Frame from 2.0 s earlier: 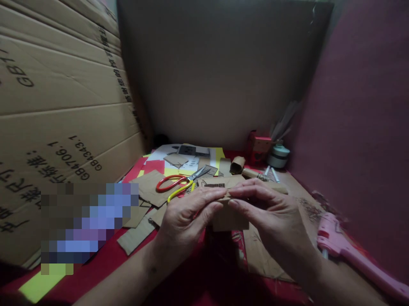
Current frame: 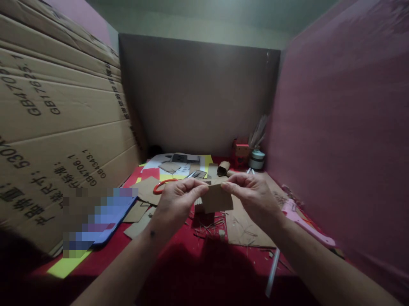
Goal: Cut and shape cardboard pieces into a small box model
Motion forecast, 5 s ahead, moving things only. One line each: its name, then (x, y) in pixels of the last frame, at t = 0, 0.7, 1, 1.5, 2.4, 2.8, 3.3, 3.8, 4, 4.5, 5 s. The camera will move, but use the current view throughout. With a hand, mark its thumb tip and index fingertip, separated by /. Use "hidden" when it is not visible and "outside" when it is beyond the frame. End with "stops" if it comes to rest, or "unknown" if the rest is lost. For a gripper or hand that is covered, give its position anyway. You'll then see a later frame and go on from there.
folded smooth brown cardboard strip: (217, 197) (215, 189) (220, 186) (217, 185) (213, 192) (210, 187) (212, 188) (213, 189) (218, 181) (216, 185) (216, 189)
left hand: (208, 186)/(210, 192) (212, 178)/(211, 184) (214, 179)/(211, 183) (202, 166)/(206, 176) (207, 172)/(205, 180) (205, 170)/(205, 179) (217, 180)/(216, 192) (219, 180)/(224, 180) (204, 166)/(210, 176) (212, 182)/(215, 184) (215, 180)/(217, 185)
right hand: (221, 183)/(224, 191) (214, 174)/(215, 181) (221, 171)/(222, 178) (223, 179)/(226, 185) (220, 195)/(217, 192) (219, 190)/(217, 184) (216, 187)/(215, 184) (216, 184)/(218, 185) (221, 176)/(221, 179) (223, 173)/(215, 175) (219, 178)/(214, 178)

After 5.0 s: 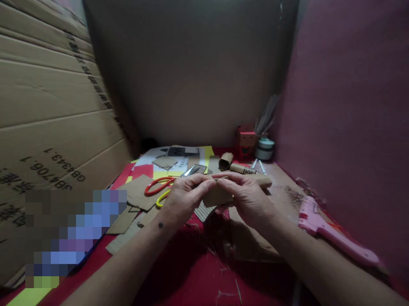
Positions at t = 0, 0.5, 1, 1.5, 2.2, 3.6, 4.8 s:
folded smooth brown cardboard strip: (217, 193) (217, 190) (210, 183) (207, 176) (202, 175) (217, 197) (218, 200)
left hand: (215, 182)/(218, 187) (216, 181)/(217, 186) (205, 171)/(210, 171) (205, 175)/(204, 185) (196, 169)/(196, 189) (209, 190)/(215, 186) (214, 184)/(215, 185)
right hand: (220, 180)/(214, 179) (220, 179)/(214, 176) (220, 196)/(212, 167) (220, 185)/(220, 173) (215, 193)/(217, 187) (223, 188)/(223, 187) (229, 186)/(223, 192)

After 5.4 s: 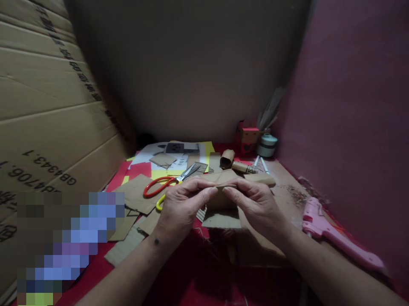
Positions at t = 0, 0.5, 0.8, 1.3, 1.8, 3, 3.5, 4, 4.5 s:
folded smooth brown cardboard strip: (220, 207) (221, 212) (222, 209) (215, 193) (221, 185) (251, 165) (286, 201) (245, 226) (164, 217)
U-shaped ribbed cardboard piece: (202, 216) (202, 216) (202, 216) (202, 216) (202, 216) (207, 206) (212, 226) (240, 252) (240, 252)
pink hot glue gun: (327, 229) (327, 229) (327, 229) (327, 229) (327, 229) (327, 229) (327, 229) (327, 229) (321, 223)
left hand: (216, 190)/(218, 189) (220, 193)/(219, 191) (219, 193)/(215, 195) (207, 181)/(202, 185) (209, 189)/(215, 172) (194, 191)/(195, 169) (200, 214)/(199, 196) (243, 217)/(237, 188) (184, 173)/(184, 163)
right hand: (223, 190)/(217, 193) (223, 195)/(219, 198) (223, 193)/(219, 197) (228, 179)/(212, 175) (235, 170)/(213, 172) (260, 160)/(252, 159) (301, 197)/(283, 181) (251, 270)/(250, 209) (330, 238)/(322, 209)

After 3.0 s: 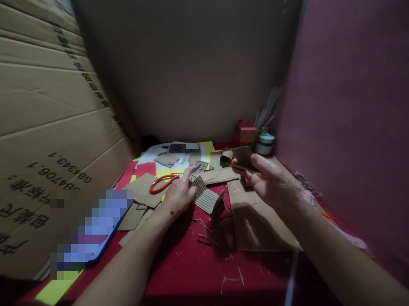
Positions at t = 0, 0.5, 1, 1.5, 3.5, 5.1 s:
folded smooth brown cardboard strip: (243, 160) (273, 190) (234, 210) (168, 209) hidden (168, 173)
U-shaped ribbed cardboard piece: (208, 200) (211, 215) (233, 231) (233, 231) (100, 180) (211, 222)
pink hot glue gun: (323, 217) (323, 217) (323, 217) (312, 213) (315, 278) (278, 207)
left hand: (195, 187)/(196, 166) (201, 205)/(199, 190) (235, 203)/(232, 181) (185, 171)/(186, 161) (108, 188)/(118, 176) (204, 229)/(202, 206)
right hand: (251, 156)/(245, 156) (287, 186)/(274, 174) (241, 246)/(241, 197) (321, 226)/(314, 201) outside/(139, 277) (276, 204)/(262, 202)

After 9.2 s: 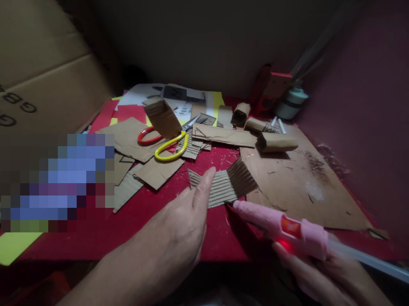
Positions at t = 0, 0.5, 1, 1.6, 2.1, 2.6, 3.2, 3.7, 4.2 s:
pink hot glue gun: (289, 229) (298, 227) (301, 227) (308, 230) (300, 232) (284, 234) (285, 234) (277, 235) (319, 243)
left hand: (192, 221)/(215, 173) (190, 219)/(218, 173) (187, 219)/(220, 174) (194, 219)/(223, 175) (198, 214)/(221, 171) stops
right hand: (273, 250)/(258, 205) (280, 248)/(265, 205) (289, 251)/(272, 215) (302, 257)/(282, 227) (283, 251)/(267, 209) (268, 256)/(252, 213) (270, 255)/(251, 211) (261, 250)/(244, 218) (281, 250)/(257, 207)

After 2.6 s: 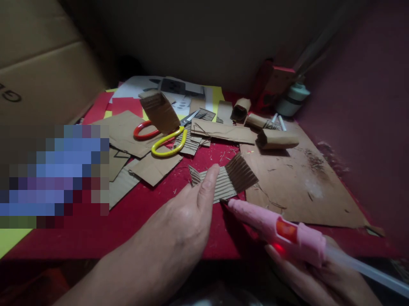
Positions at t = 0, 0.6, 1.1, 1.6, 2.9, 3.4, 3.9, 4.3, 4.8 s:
folded smooth brown cardboard strip: (159, 111) (159, 111) (159, 111) (159, 111) (159, 111) (161, 110) (213, 104) (254, 98) (287, 142)
pink hot glue gun: (286, 232) (287, 233) (279, 233) (326, 243) (325, 173) (353, 175) (407, 186) stops
left hand: (199, 212)/(221, 168) (198, 211)/(219, 168) (197, 211)/(219, 168) (196, 210)/(219, 167) (167, 167)/(178, 136) (165, 116)/(158, 115) (208, 117)/(208, 111) (226, 142)/(232, 141) unknown
right hand: (268, 254)/(252, 210) (270, 254)/(252, 209) (262, 249)/(244, 216) (284, 249)/(258, 204) (325, 178)/(320, 179) (353, 175)/(329, 159) (278, 141)/(263, 141) (285, 110)/(263, 104) (273, 137)/(269, 101)

